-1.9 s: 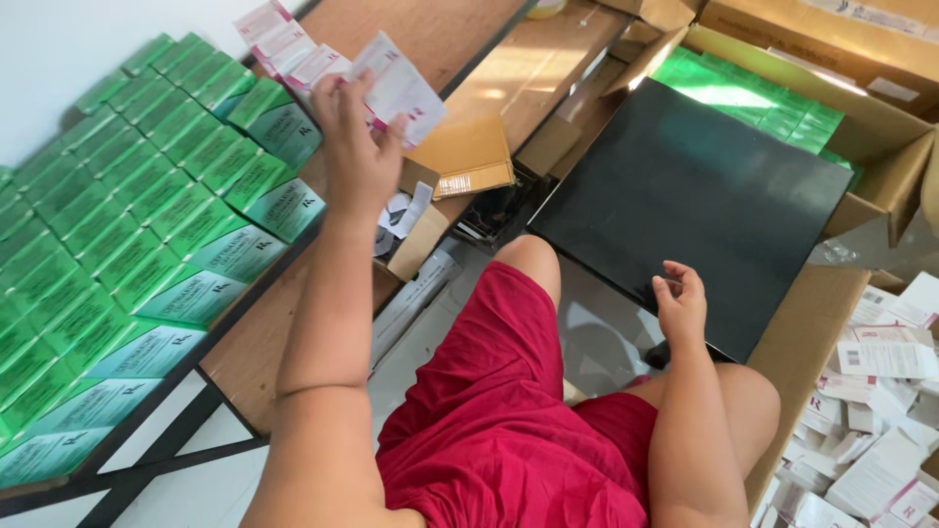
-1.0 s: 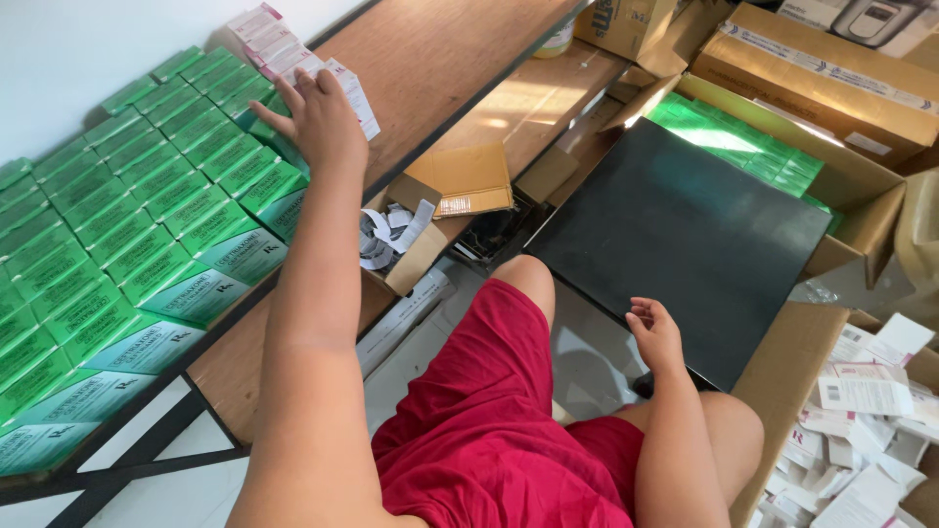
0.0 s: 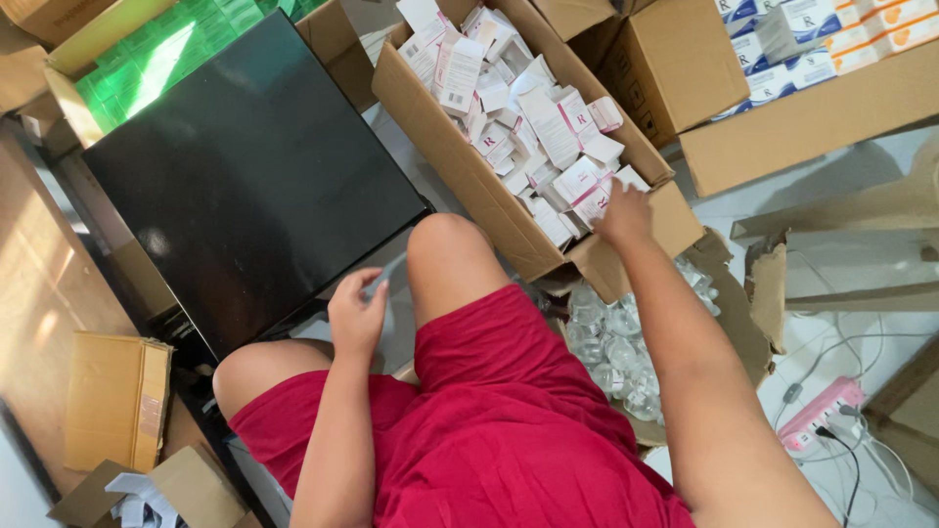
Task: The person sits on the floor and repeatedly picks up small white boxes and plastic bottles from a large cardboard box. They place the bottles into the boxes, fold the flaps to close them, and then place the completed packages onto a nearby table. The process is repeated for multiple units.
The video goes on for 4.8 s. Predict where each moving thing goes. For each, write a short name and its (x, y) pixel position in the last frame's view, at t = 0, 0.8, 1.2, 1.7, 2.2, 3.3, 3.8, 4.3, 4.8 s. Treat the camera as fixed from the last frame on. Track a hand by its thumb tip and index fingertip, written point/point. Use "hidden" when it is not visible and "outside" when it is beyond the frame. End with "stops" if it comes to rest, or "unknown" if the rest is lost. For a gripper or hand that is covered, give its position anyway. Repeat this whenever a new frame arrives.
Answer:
white and pink Rx box: (607, 199) (642, 174) (428, 283) (403, 333) (400, 331) (327, 357) (306, 354) (298, 353) (308, 350)
left hand: (384, 283)/(376, 270) (383, 285)/(354, 268) (428, 317)/(421, 290) (413, 355)/(377, 317) (402, 346)/(359, 309) (288, 351)/(334, 287) (323, 349)/(314, 295) (330, 346)/(344, 288) (383, 341)/(277, 314)
right hand: (592, 222)/(618, 177) (611, 207)/(703, 158) (470, 293)/(500, 199) (449, 336)/(440, 230) (435, 317)/(442, 265) (412, 338)/(416, 305) (405, 355)/(393, 351) (390, 368)/(371, 360) (406, 335)/(405, 296)

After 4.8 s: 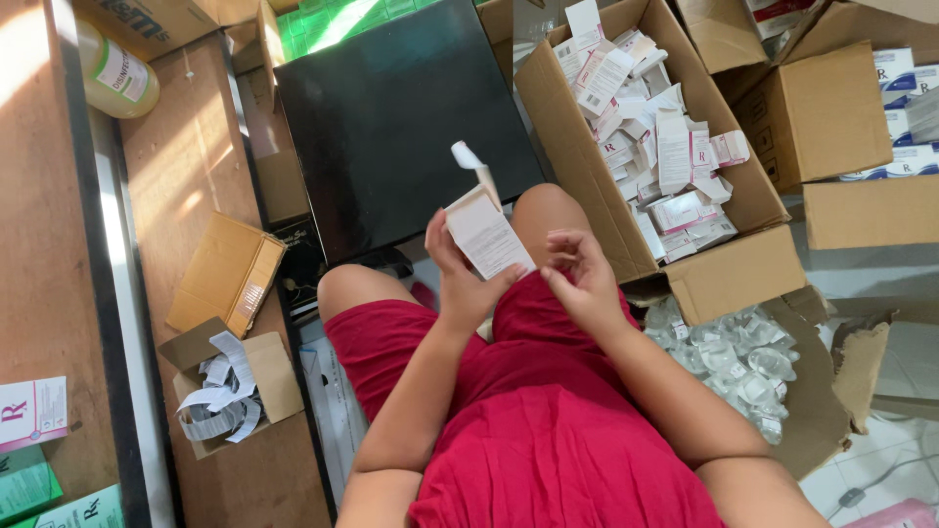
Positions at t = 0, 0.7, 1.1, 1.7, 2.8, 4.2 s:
white and pink Rx box: (487, 235) (552, 257) (654, 289) (671, 294) (566, 247) (550, 248)
left hand: (516, 271)/(444, 219) (558, 306)/(556, 264) (639, 337)/(641, 256) (654, 335)/(669, 267) (569, 286)/(546, 256) (554, 294)/(529, 248)
right hand: (538, 272)/(549, 238) (559, 309)/(571, 247) (823, 277)/(818, 272) (701, 401)/(713, 398) (596, 267)/(573, 251) (560, 272)/(554, 257)

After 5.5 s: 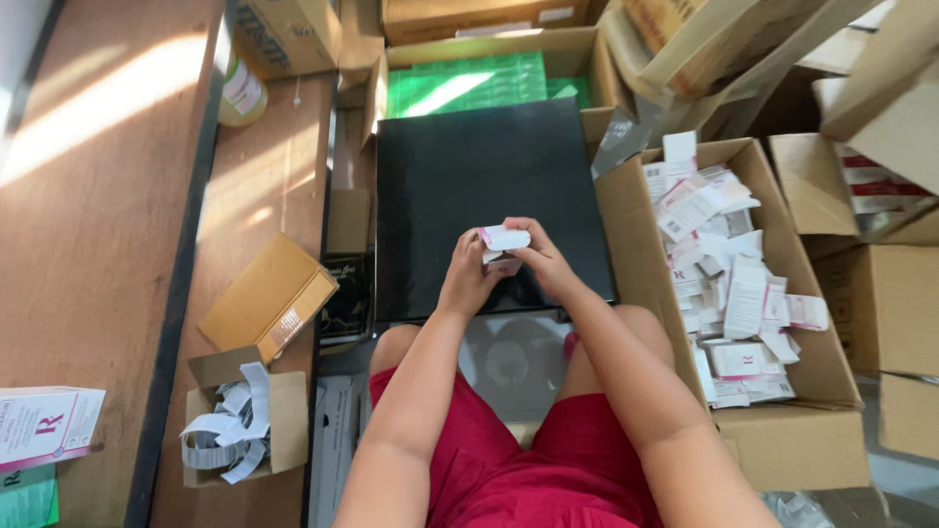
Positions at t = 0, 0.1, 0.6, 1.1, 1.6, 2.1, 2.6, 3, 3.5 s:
left hand: (504, 271)/(488, 238) (503, 267)/(487, 233) (500, 258)/(474, 229) (501, 266)/(480, 240) (504, 276)/(497, 249) (506, 277)/(493, 233) (499, 274)/(491, 235) (506, 272)/(488, 233) (496, 264)/(471, 224)
right hand: (514, 252)/(508, 229) (508, 254)/(502, 225) (506, 243)/(518, 211) (490, 262)/(505, 214) (521, 246)/(526, 236) (506, 263)/(501, 244) (490, 256)/(497, 241) (521, 234)/(517, 216) (498, 260)/(499, 227)

